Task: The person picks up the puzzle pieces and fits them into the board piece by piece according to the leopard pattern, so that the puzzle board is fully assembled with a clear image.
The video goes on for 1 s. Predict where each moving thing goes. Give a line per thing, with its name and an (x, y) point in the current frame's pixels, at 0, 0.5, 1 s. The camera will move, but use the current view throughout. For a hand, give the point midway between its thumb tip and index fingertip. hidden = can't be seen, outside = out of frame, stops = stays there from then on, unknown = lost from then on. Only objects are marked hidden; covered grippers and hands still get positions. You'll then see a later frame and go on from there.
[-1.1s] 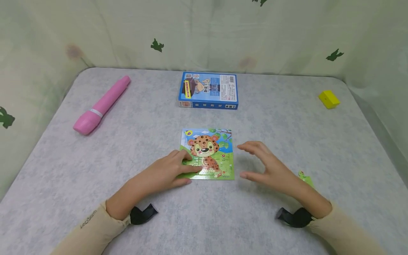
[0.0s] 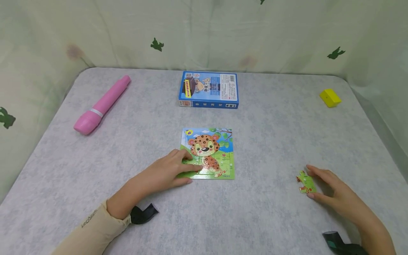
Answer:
green jigsaw puzzle piece: (306, 182) (305, 181) (255, 165)
right hand: (301, 181) (296, 180) (250, 164)

